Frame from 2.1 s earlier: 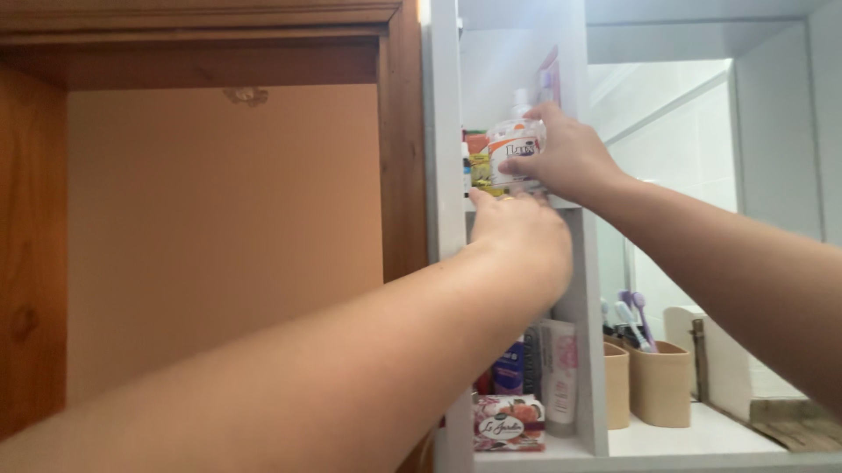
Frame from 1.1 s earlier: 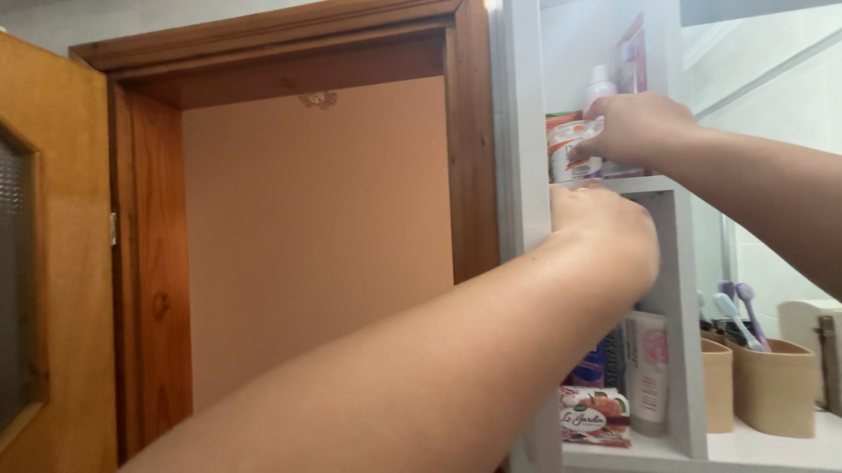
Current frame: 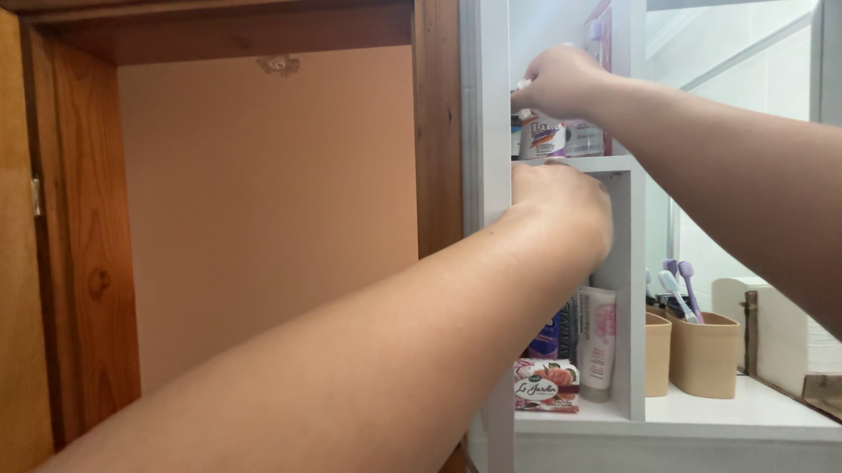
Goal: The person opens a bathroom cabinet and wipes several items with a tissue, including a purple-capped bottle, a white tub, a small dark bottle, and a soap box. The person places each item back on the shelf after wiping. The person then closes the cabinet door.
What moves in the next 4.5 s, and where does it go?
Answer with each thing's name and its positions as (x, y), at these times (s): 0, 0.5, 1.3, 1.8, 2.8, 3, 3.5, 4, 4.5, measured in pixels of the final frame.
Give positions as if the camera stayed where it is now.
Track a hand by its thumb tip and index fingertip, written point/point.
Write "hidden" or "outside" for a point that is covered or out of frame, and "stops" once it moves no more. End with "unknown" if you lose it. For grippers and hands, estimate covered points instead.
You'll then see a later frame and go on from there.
small dark bottle with white cap: (516, 131) (629, 144) outside outside outside outside outside outside outside
crumpled white tissue: hidden (701, 132) (781, 429) outside outside outside outside outside outside
left hand: (576, 235)/(576, 213) (702, 202)/(663, 214) (706, 410)/(772, 468) outside outside outside (540, 452)/(561, 467) outside outside
right hand: (510, 108)/(531, 99) (644, 113)/(646, 131) (748, 432)/(736, 396) (782, 464)/(713, 462) (672, 470)/outside outside/(598, 471) outside outside outside

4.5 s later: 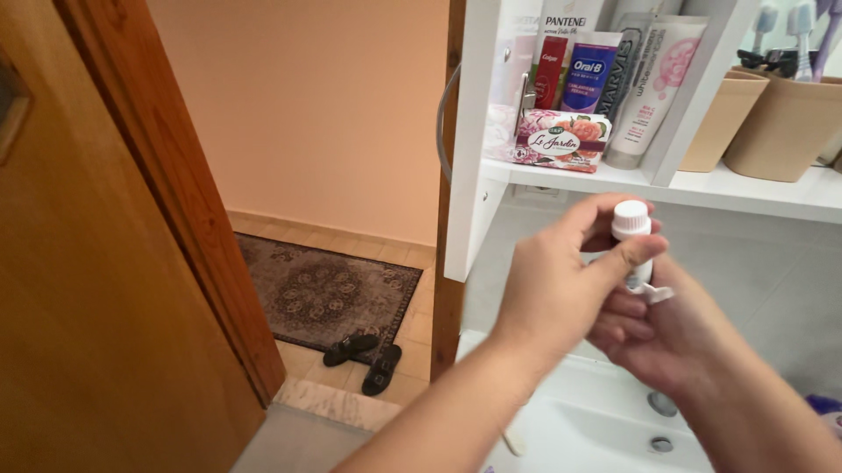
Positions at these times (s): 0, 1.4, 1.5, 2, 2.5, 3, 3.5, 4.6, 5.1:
small dark bottle with white cap: (633, 247) (587, 233) (593, 235) (609, 236) (624, 237) (625, 238) (620, 237) (650, 272) (647, 284)
crumpled white tissue: (653, 292) (641, 250) (662, 250) (666, 254) (665, 260) (690, 254) (684, 246) (750, 283) (735, 288)
left hand: (651, 249)/(637, 218) (578, 212)/(565, 221) (581, 219)/(575, 229) (582, 219)/(610, 235) (600, 219)/(623, 241) (590, 221)/(628, 239) (581, 221)/(624, 236) (692, 290)/(669, 233) (687, 314)/(674, 254)
right hand: (632, 217)/(607, 256) (655, 242)/(642, 236) (641, 244)/(644, 230) (648, 266)/(663, 252) (654, 274)/(659, 258) (673, 245)/(684, 239) (667, 249)/(677, 244) (745, 226)/(726, 221) (747, 250)/(721, 253)

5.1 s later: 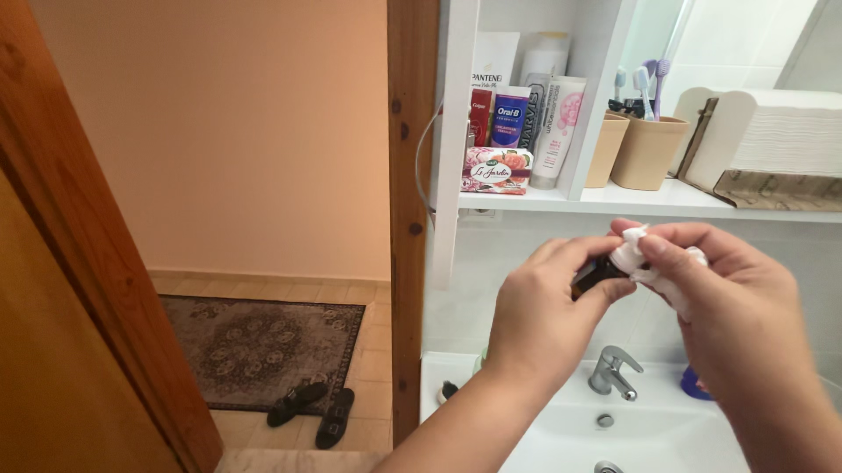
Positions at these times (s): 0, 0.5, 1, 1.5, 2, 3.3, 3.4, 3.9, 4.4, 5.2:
small dark bottle with white cap: (600, 271) (627, 243) (641, 171) outside outside outside stops
crumpled white tissue: (654, 265) (649, 287) (681, 215) (692, 30) hidden hidden hidden hidden hidden hidden
left hand: (631, 285)/(614, 246) (641, 252)/(621, 214) (653, 183)/(634, 154) outside outside outside outside outside outside outside
right hand: (657, 239)/(641, 243) (666, 251)/(647, 227) (645, 202)/(635, 195) outside outside outside outside outside outside outside

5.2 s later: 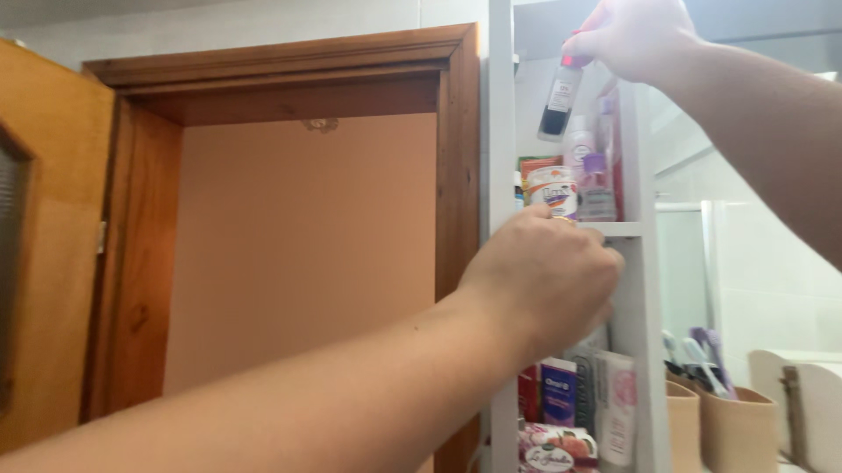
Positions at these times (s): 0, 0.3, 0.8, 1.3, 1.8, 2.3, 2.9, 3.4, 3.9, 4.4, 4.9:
glass serum bottle with red cap: (562, 96) (617, 147) (726, 360) outside outside outside outside outside outside outside outside
crumpled white tissue: hidden (665, 111) (763, 287) outside outside outside outside outside outside outside outside
left hand: (592, 299)/(571, 294) (630, 286)/(615, 222) (780, 336)/(667, 229) outside/(811, 449) outside outside outside outside outside outside outside
right hand: (565, 52)/(578, 51) (619, 95)/(632, 92) (716, 254)/(711, 251) outside outside outside outside outside outside outside outside

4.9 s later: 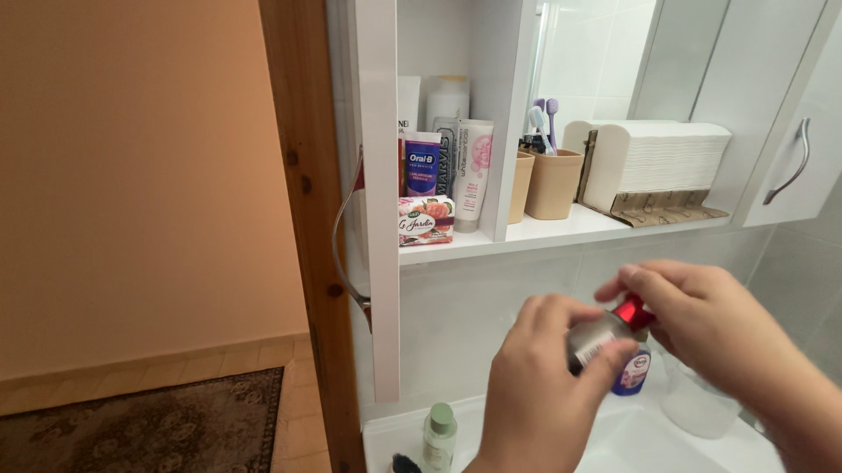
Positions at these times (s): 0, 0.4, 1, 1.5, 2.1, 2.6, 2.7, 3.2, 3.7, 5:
glass serum bottle with red cap: (600, 338) (632, 355) (631, 341) (645, 376) (629, 351) (638, 370) (645, 357) (615, 285) (627, 295) (648, 268)
crumpled white tissue: (682, 287) (697, 300) hidden hidden hidden (703, 282) (668, 261) (674, 273) (678, 237) (689, 271)
left hand: (626, 348)/(590, 322) (605, 308)/(678, 333) (668, 355)/(614, 309) (613, 320)/(692, 374) (671, 368)/(614, 325) (634, 311)/(669, 340) (626, 301)/(669, 328) (647, 285)/(601, 267) (596, 254)/(659, 285) (634, 304)/(629, 321)
right hand: (631, 273)/(611, 296) (703, 250)/(645, 253) (645, 258)/(644, 282) (714, 257)/(686, 285) (657, 272)/(649, 300) (672, 266)/(647, 260) (702, 256)/(660, 236) (671, 293)/(701, 221) (680, 238)/(656, 174) (653, 264)/(683, 214)

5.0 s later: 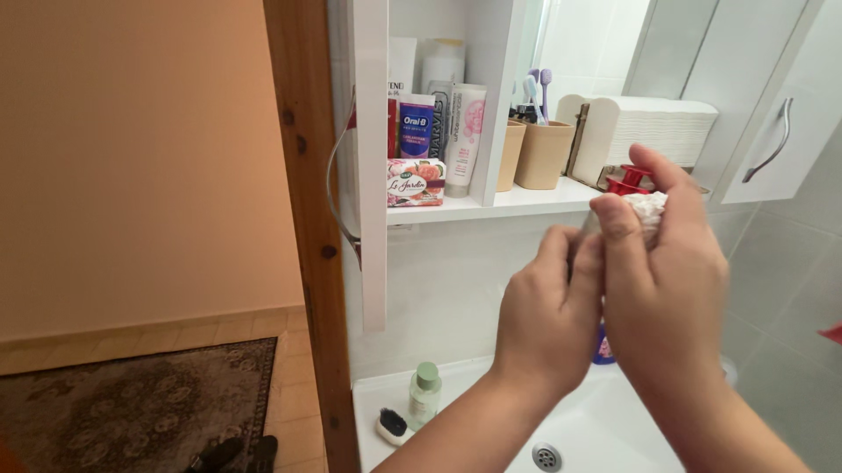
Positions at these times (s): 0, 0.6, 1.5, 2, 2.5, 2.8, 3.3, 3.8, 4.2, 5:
glass serum bottle with red cap: (612, 210) (612, 255) (597, 261) (576, 275) (591, 275) (594, 219) (578, 226) (625, 238) (645, 246) (614, 278)
crumpled white tissue: (645, 210) (664, 225) (631, 222) (616, 221) (639, 217) (617, 239) (602, 271) (650, 260) hidden hidden
left hand: (595, 238)/(595, 262) (589, 221)/(627, 290) (577, 223)/(640, 283) (543, 228)/(598, 293) (563, 222)/(613, 292) (575, 232)/(609, 241) (584, 217)/(574, 224) (608, 215)/(622, 214) (610, 228)/(616, 207) (639, 248)/(604, 236)
right hand: (613, 203)/(645, 161) (682, 185)/(597, 165) (651, 195)/(585, 179) (593, 218)/(575, 185) (620, 205)/(569, 187) (596, 230)/(622, 173) (601, 267)/(618, 208) (668, 234)/(615, 231) (686, 219)/(620, 268) (642, 222)/(585, 234)

